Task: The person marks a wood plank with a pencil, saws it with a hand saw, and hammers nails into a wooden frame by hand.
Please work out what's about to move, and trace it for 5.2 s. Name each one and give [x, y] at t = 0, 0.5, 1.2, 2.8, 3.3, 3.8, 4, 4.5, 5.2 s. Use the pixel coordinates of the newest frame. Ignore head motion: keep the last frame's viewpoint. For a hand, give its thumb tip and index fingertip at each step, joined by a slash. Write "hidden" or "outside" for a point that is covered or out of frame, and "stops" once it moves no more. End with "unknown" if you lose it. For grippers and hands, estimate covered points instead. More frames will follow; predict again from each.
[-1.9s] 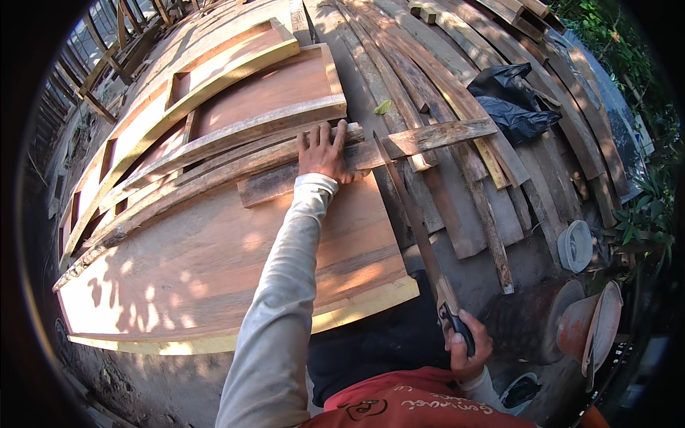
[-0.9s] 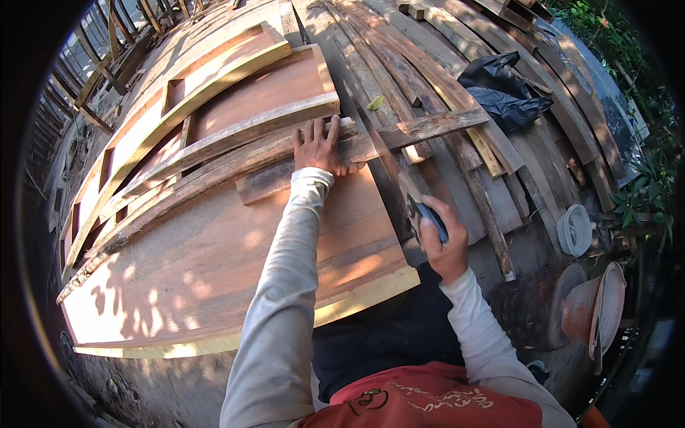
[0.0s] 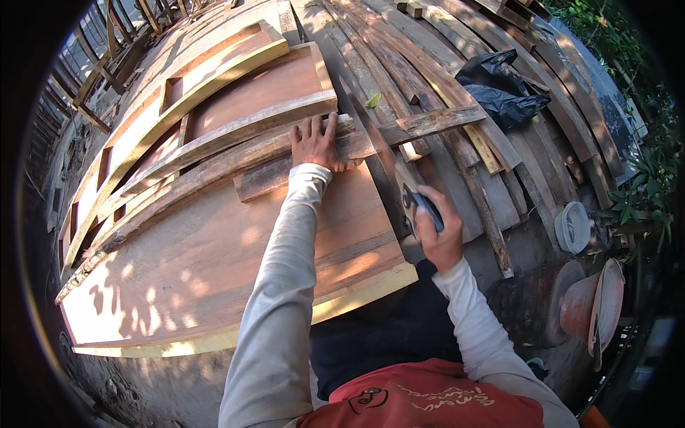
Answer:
hand saw: [393, 169] [397, 158] [428, 243] [379, 138] [399, 194] [421, 220] [382, 159] [375, 141] [419, 220]
short wood plank: [306, 164] [319, 171] [302, 162] [310, 163] [293, 165] [298, 160] [300, 164] [303, 161] [294, 153]
left hand: [349, 164]/[332, 112] [354, 174]/[345, 122] [344, 165]/[332, 111] [343, 167]/[332, 115] [334, 165]/[316, 116] [337, 161]/[326, 109] [343, 165]/[327, 114] [349, 162]/[331, 112] [339, 154]/[322, 101]
right hand: [421, 212]/[422, 191] [426, 200]/[425, 183] [464, 328]/[466, 305] [413, 183]/[411, 168] [445, 253]/[440, 231] [471, 293]/[466, 266] [414, 189]/[412, 175] [405, 158]/[402, 147] [459, 293]/[459, 268]

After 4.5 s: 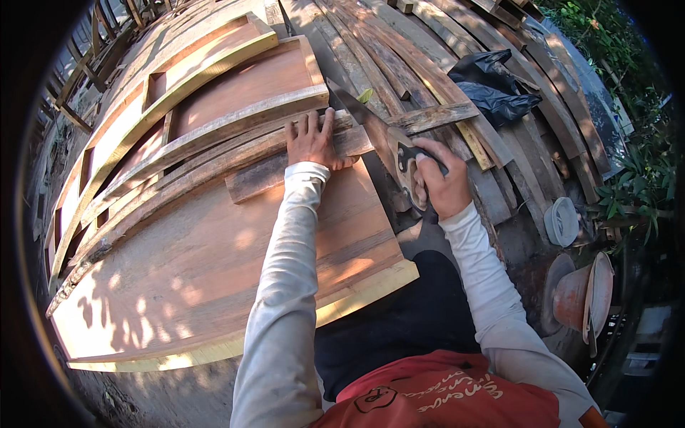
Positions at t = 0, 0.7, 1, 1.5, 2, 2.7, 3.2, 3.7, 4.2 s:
hand saw: [385, 141] [437, 225] [382, 146] [402, 179] [415, 205] [400, 164] [393, 153] [390, 144] [391, 146]
left hand: [348, 161]/[329, 108] [338, 153]/[319, 97] [345, 163]/[324, 111] [342, 162]/[322, 111] [339, 161]/[322, 112] [351, 158]/[333, 107] [346, 157]/[336, 108] [351, 158]/[335, 108] [347, 150]/[331, 101]
right hand: [418, 161]/[413, 148] [482, 295]/[478, 271] [408, 177]/[406, 158] [432, 220]/[428, 200] [447, 253]/[445, 232] [425, 205]/[423, 187] [417, 191]/[416, 171] stops

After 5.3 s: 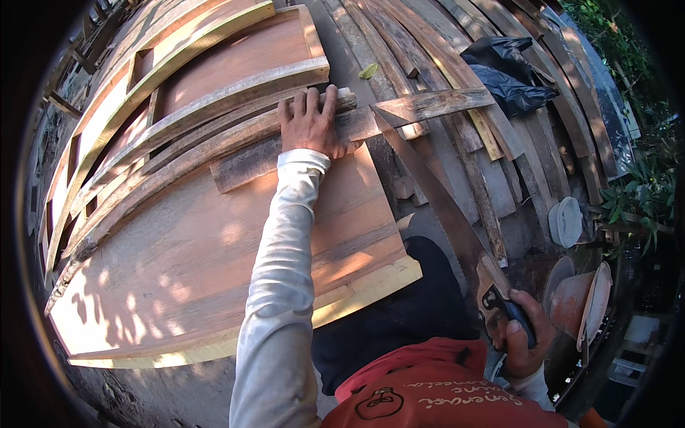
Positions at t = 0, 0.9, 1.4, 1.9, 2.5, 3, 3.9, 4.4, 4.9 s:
hand saw: [460, 231] [456, 233] [452, 224] [437, 209] [405, 128] [406, 128] [416, 130] [401, 132] [415, 173]
short wood plank: [295, 147] [294, 139] [297, 143] [295, 145] [307, 145] [308, 147] [315, 147] [301, 145] [295, 154]
left hand: [348, 144]/[329, 85] [345, 140]/[329, 82] [346, 142]/[332, 84] [343, 141]/[332, 83] [355, 144]/[344, 87] [352, 147]/[341, 88] [354, 138]/[346, 80] [356, 153]/[340, 94] [339, 150]/[326, 95]
right hand: [506, 306]/[503, 277] [503, 313]/[501, 287] [493, 301]/[489, 274] [489, 294]/[484, 268] [433, 177]/[429, 156] [431, 177]/[430, 154] [439, 168]/[438, 145] [431, 161]/[426, 144] [456, 219]/[450, 195]

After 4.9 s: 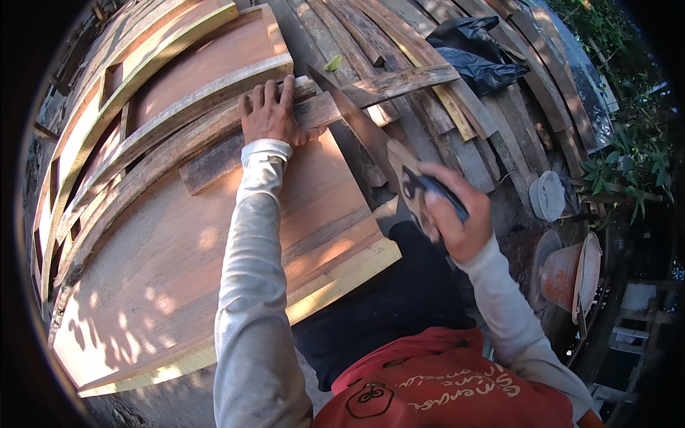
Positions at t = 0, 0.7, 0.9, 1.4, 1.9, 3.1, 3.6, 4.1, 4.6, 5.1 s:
hand saw: [383, 152] [385, 166] [367, 123] [403, 177] [428, 197] [373, 96] [366, 76] [377, 113] [389, 144] [398, 142]
short wood plank: [259, 140] [257, 132] [256, 132] [259, 139] [260, 126] [270, 123] [267, 112] [265, 130] [265, 137] [269, 137]
left hand: [306, 132]/[289, 76] [310, 123]/[292, 66] [311, 129]/[293, 71] [310, 131]/[292, 75] [308, 118]/[292, 64] [323, 121]/[303, 63] [323, 106]/[300, 46] [321, 125]/[300, 66] [316, 122]/[296, 63] [322, 131]/[300, 71]
right hand: [431, 200]/[423, 174] [440, 224]/[432, 198] [406, 162]/[402, 140] [445, 235]/[437, 212] [472, 279]/[467, 253] [409, 152]/[404, 130] [395, 108]/[391, 91] [407, 143]/[399, 126] [422, 190]/[414, 166] [425, 190]/[419, 165]

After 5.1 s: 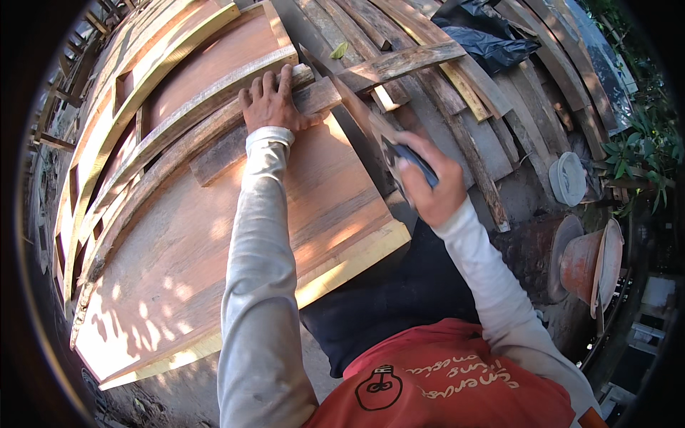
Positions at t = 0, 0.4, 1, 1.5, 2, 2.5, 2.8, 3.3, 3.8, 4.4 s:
hand saw: [368, 121] [354, 80] [393, 142] [421, 162] [555, 137] [518, 142] [517, 148] [512, 165] stops
short wood plank: [264, 129] [269, 118] [264, 128] [263, 119] [288, 97] [299, 95] [290, 110] [318, 162] [378, 152] [341, 184]
left hand: [315, 120]/[288, 65] [323, 111]/[295, 55] [317, 119]/[287, 62] [321, 110]/[286, 50] [313, 116]/[288, 66] [316, 122]/[283, 78] [308, 132]/[269, 92] [346, 180]/[306, 140] [395, 213]/[340, 157] [316, 162]/[316, 133]
right hand: [406, 169]/[400, 143] [382, 116]/[377, 98] [431, 201]/[427, 171] [449, 217]/[446, 187] [538, 219]/[551, 193] [500, 206]/[504, 184] [497, 220]/[500, 201] [468, 273]/[466, 261] [466, 274]/[463, 266] [463, 279]/[460, 272]

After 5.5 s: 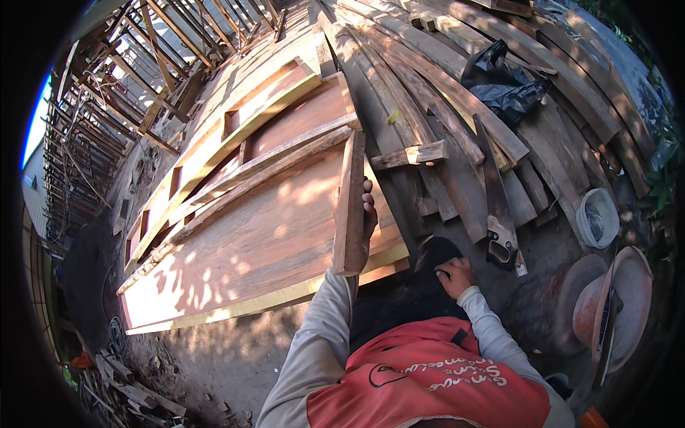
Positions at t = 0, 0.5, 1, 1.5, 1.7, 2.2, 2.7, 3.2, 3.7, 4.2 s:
short wood plank: [350, 203] [350, 229] [341, 245] [338, 198] [352, 195] [357, 188] [359, 175] [363, 172] [360, 176] [359, 196]
wooden-handled hammer: [607, 334] [607, 334] [607, 334] [607, 334] [607, 334] [607, 334] [607, 334] [607, 334] [624, 307] [509, 254]
left hand: [339, 187]/[363, 178] [339, 200]/[369, 205] [313, 237]/[358, 242] [347, 186]/[338, 185] [362, 183]/[352, 181] [363, 175]/[353, 175] [362, 160]/[352, 162] [369, 159]/[354, 158] [364, 163]/[353, 164] [365, 180]/[345, 182]
right hand: [439, 274]/[436, 270] [421, 255]/[427, 221] [381, 293]/[380, 256] [395, 260]/[395, 244] [422, 268]/[421, 259] [426, 261]/[423, 255] [435, 250]/[433, 245] [617, 324]/[642, 307] [635, 357]/[639, 344] [470, 341]/[475, 315]

